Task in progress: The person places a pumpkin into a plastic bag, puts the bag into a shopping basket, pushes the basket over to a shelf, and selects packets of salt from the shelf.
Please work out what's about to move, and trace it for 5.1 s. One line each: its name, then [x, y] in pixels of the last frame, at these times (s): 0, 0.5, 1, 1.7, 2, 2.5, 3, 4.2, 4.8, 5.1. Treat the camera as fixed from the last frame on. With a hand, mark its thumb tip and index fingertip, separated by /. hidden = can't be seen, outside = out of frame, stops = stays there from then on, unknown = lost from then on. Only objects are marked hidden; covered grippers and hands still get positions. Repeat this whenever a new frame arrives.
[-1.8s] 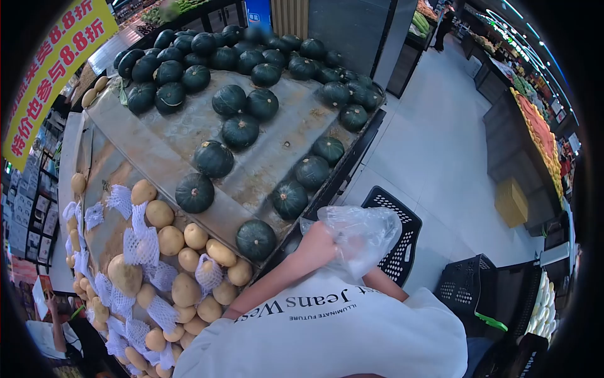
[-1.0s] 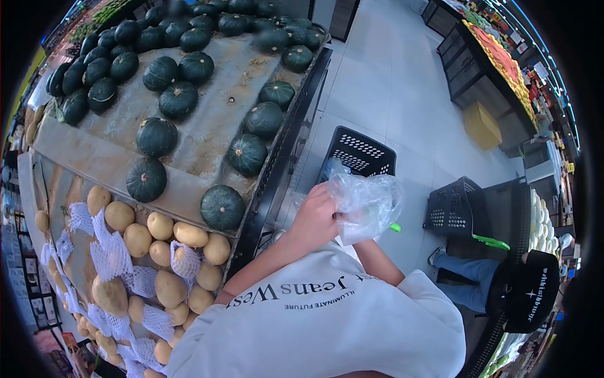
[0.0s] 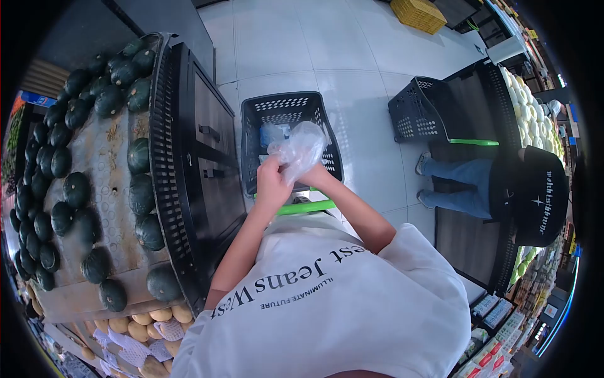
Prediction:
clear plastic bag with pumpkin: [301, 149] [298, 150] [291, 160] [282, 164] [279, 159] [280, 160] [279, 157] [260, 51] stops
black shopping basket with green handle: [289, 142] [289, 142] [289, 142] [289, 142] [289, 142] [289, 142] [289, 142] [280, 98] [274, 57] [267, 40]
left hand: [296, 169]/[291, 158] [294, 161]/[290, 158] [294, 167]/[292, 166] [290, 176]/[285, 174] [286, 167]/[283, 169] [288, 164]/[290, 171] [287, 165]/[283, 168] [291, 141]/[286, 139] [271, 72]/[267, 79] [267, 51]/[262, 59]
right hand: [279, 170]/[276, 159] [287, 163]/[287, 154] [293, 167]/[293, 161] [291, 175]/[291, 174] [285, 176]/[285, 175] [288, 175]/[289, 176] [287, 174]/[287, 168] [311, 158]/[307, 152] [287, 97]/[291, 89] [282, 71]/[287, 67]

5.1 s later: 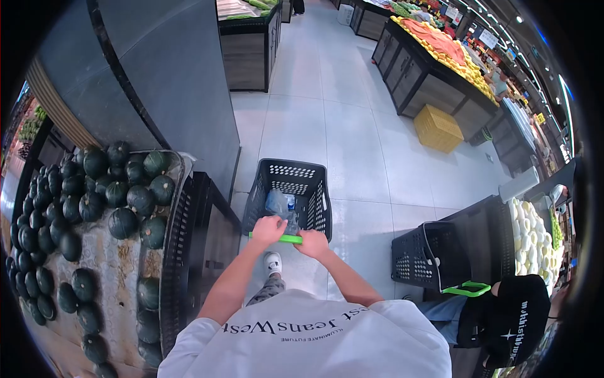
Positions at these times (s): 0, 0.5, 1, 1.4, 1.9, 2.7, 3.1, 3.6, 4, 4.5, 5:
black shopping basket with green handle: [289, 198] [288, 162] [290, 128] [291, 107] [288, 91] [270, 68] [256, 61] [242, 58] [230, 58] [213, 61] [197, 62]
left hand: [286, 222]/[279, 225] [290, 178]/[284, 184] [295, 135]/[289, 140] [292, 112]/[288, 116] [288, 94]/[285, 97] [280, 66]/[276, 72] [268, 57]/[265, 62] [252, 52]/[250, 57] [241, 50]/[240, 54] [226, 51]/[225, 55] [207, 53]/[207, 57]
right hand: [296, 244]/[301, 239] [301, 199]/[305, 197] [305, 152]/[309, 152] [303, 127]/[305, 127] [299, 104]/[302, 104] [289, 71]/[290, 72] [276, 60]/[277, 61] [261, 54]/[261, 55] [250, 51]/[249, 52] [232, 50]/[232, 51] [213, 52]/[213, 53]

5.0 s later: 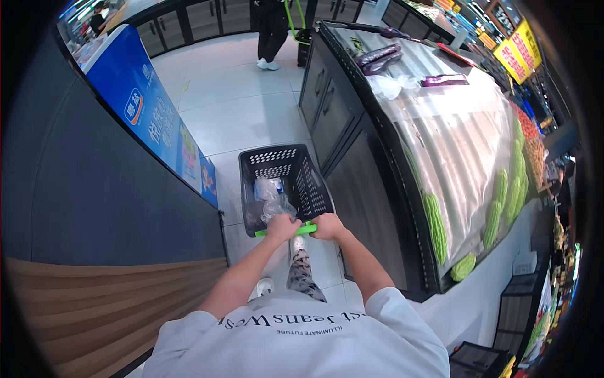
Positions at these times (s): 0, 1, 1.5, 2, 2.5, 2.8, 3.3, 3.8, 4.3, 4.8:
black shopping basket with green handle: [283, 187] [257, 103] [242, 82] [234, 70] [229, 60] [224, 59] [214, 55] [203, 51] [196, 52] [194, 51]
left hand: [300, 220]/[292, 223] [266, 119]/[260, 125] [253, 94]/[249, 100] [236, 81]/[236, 84] [229, 69]/[227, 68] [225, 67]/[223, 69] [215, 63]/[214, 66] [209, 54]/[208, 58] [208, 52]/[206, 56] [206, 49]/[205, 54]
right hand: [313, 233]/[316, 229] [280, 129]/[282, 128] [265, 101]/[268, 101] [250, 84]/[253, 84] [245, 73]/[247, 72] [238, 71]/[241, 70] [226, 64]/[228, 63] [218, 55]/[220, 55] [216, 50]/[217, 50] [215, 47]/[216, 48]

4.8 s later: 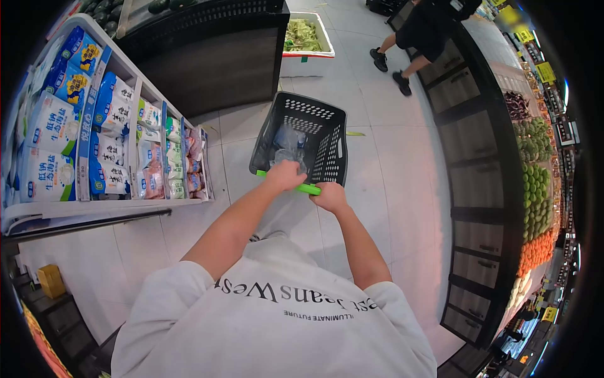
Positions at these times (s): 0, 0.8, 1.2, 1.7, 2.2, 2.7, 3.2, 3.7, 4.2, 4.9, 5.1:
black shopping basket with green handle: [302, 141] [298, 133] [294, 126] [288, 119] [285, 116] [285, 110] [278, 104] [275, 102] [264, 103] [237, 111] [230, 109]
left hand: [303, 176]/[294, 173] [312, 166]/[303, 165] [316, 160]/[306, 162] [315, 154]/[306, 158] [311, 149]/[304, 153] [319, 141]/[312, 148] [338, 141]/[336, 128] [353, 127]/[348, 119] [343, 96]/[336, 95] [310, 75]/[300, 79] [289, 73]/[279, 71]
right hand: [312, 196]/[317, 193] [323, 183]/[326, 179] [325, 173]/[328, 169] [324, 166]/[328, 162] [323, 161]/[325, 157] [326, 149]/[328, 145] [340, 130]/[342, 126] [352, 114]/[352, 109] [337, 81]/[330, 79] [299, 59]/[290, 56] [296, 59]/[287, 56]

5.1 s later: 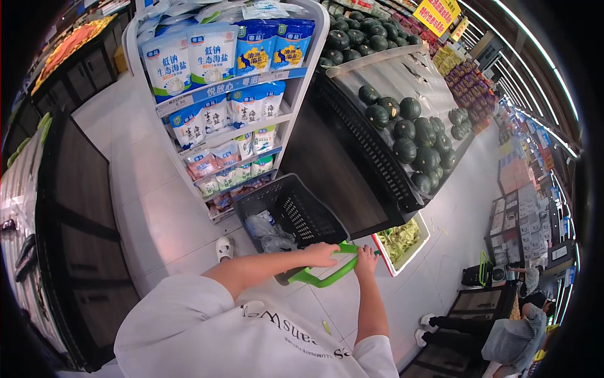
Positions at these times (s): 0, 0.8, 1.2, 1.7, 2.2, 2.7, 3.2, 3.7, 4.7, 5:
black shopping basket with green handle: [290, 218] [261, 188] stops
left hand: [335, 263]/[336, 252] [126, 122]/[106, 112] [98, 108]/[81, 90] unknown
right hand: [360, 257]/[359, 247] [240, 167]/[228, 142] [214, 125]/[206, 107] [205, 87]/[208, 49] [189, 99]/[200, 72] [180, 92]/[200, 72] [171, 83]/[204, 69] [183, 134]/[189, 118] [235, 101]/[245, 84] [229, 79]/[240, 62]

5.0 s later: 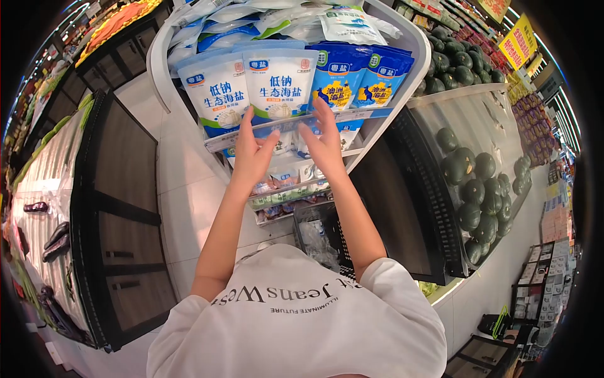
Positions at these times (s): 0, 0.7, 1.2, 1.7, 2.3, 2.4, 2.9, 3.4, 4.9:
white and light blue salt packet: [280, 86] [281, 84] [277, 106] [287, 152] [322, 194] [313, 192] [313, 191] [328, 197] [304, 160]
left hand: [277, 133]/[251, 110] [277, 122]/[251, 103] [275, 119]/[255, 109] [282, 149]/[258, 133] [303, 215]/[301, 177] [299, 205]/[295, 175] [306, 230]/[294, 194] [281, 223]/[270, 189] [310, 199]/[294, 166]
right hand: [301, 126]/[317, 101] [298, 112]/[303, 103] [302, 112]/[302, 107] [300, 146]/[307, 127] [331, 163]/[316, 145] [328, 175]/[324, 155] [316, 207]/[310, 189] [345, 188]/[337, 178] [317, 203]/[324, 173]

